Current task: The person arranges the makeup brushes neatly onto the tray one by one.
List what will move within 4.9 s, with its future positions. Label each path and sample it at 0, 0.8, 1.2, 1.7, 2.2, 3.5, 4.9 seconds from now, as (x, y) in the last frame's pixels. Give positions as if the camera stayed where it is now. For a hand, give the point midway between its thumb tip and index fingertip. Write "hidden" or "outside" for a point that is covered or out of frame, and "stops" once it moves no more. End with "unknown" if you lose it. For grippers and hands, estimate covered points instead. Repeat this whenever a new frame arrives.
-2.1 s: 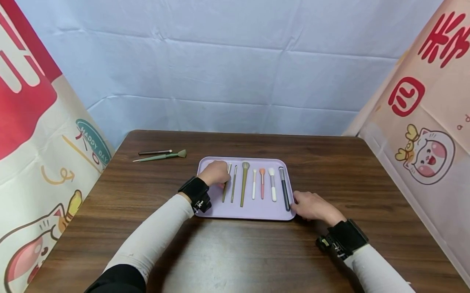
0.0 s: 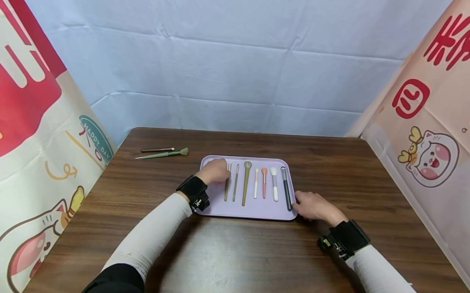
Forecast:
large green makeup brush: (163, 155) (163, 155) (163, 155) (163, 155) (163, 155) (173, 153) (174, 152)
left hand: (230, 175) (219, 161) (210, 160) (199, 158) (188, 157) (176, 153) (178, 154)

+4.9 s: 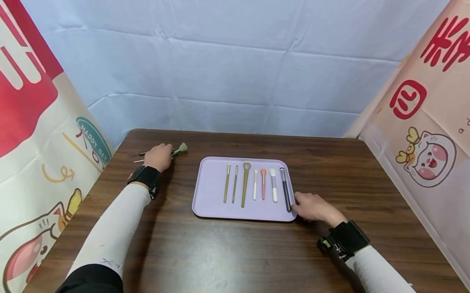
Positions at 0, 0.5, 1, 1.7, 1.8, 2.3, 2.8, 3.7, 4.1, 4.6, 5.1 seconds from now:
large green makeup brush: (173, 154) (176, 156) (181, 159) (187, 165) (189, 167) (193, 171) (202, 174) (212, 183) (215, 184) stops
left hand: (177, 156) (181, 157) (187, 161) (197, 165) (198, 165) (203, 166) (211, 169) (220, 175) (221, 177) stops

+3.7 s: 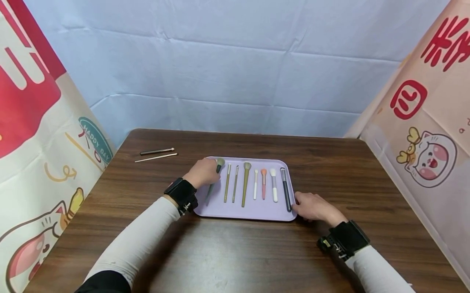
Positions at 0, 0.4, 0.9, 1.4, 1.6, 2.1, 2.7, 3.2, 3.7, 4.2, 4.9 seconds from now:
left hand: (220, 175) (222, 177) (224, 177) (225, 178) (225, 178) (225, 177) (221, 164) (209, 163) (193, 160) (178, 157) (166, 158)

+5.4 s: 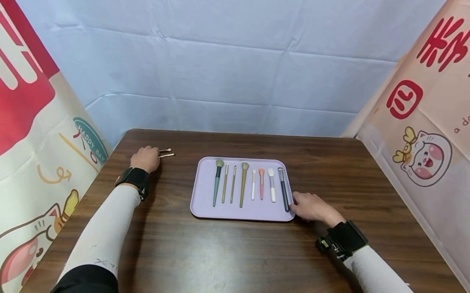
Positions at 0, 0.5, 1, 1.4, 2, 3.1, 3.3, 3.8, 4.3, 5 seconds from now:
thin white makeup brush: (162, 156) (161, 158) (162, 158) (169, 158) (176, 164) (196, 174) (198, 175) (201, 180) (204, 183) (207, 184)
left hand: (164, 157) (163, 159) (166, 159) (171, 160) (184, 165) (205, 170) (207, 171) (209, 174) (211, 176) (213, 178)

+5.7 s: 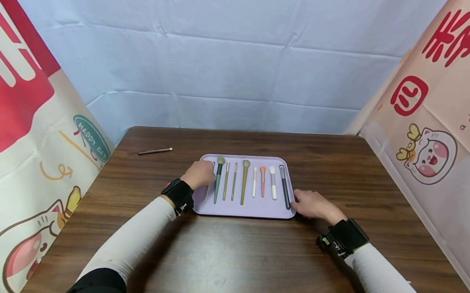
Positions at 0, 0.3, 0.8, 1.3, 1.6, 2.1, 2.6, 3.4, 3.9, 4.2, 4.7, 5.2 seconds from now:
left hand: (216, 178) (216, 178) (216, 172) (208, 163) (202, 160) (190, 158) (178, 152) (166, 149) stops

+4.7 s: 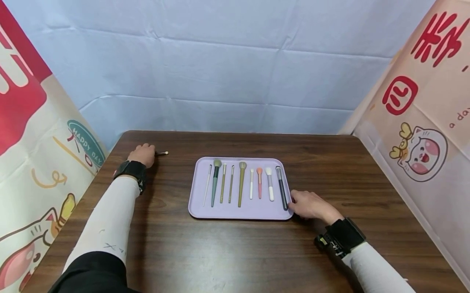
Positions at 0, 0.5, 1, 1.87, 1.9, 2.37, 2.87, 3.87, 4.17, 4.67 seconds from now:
slim black makeup brush: (157, 154) (157, 155) (156, 154) (167, 159) (168, 160) (177, 166) (186, 176) (200, 184) stops
left hand: (158, 152) (160, 154) (160, 155) (175, 159) (176, 159) (185, 164) (193, 172) (205, 181) stops

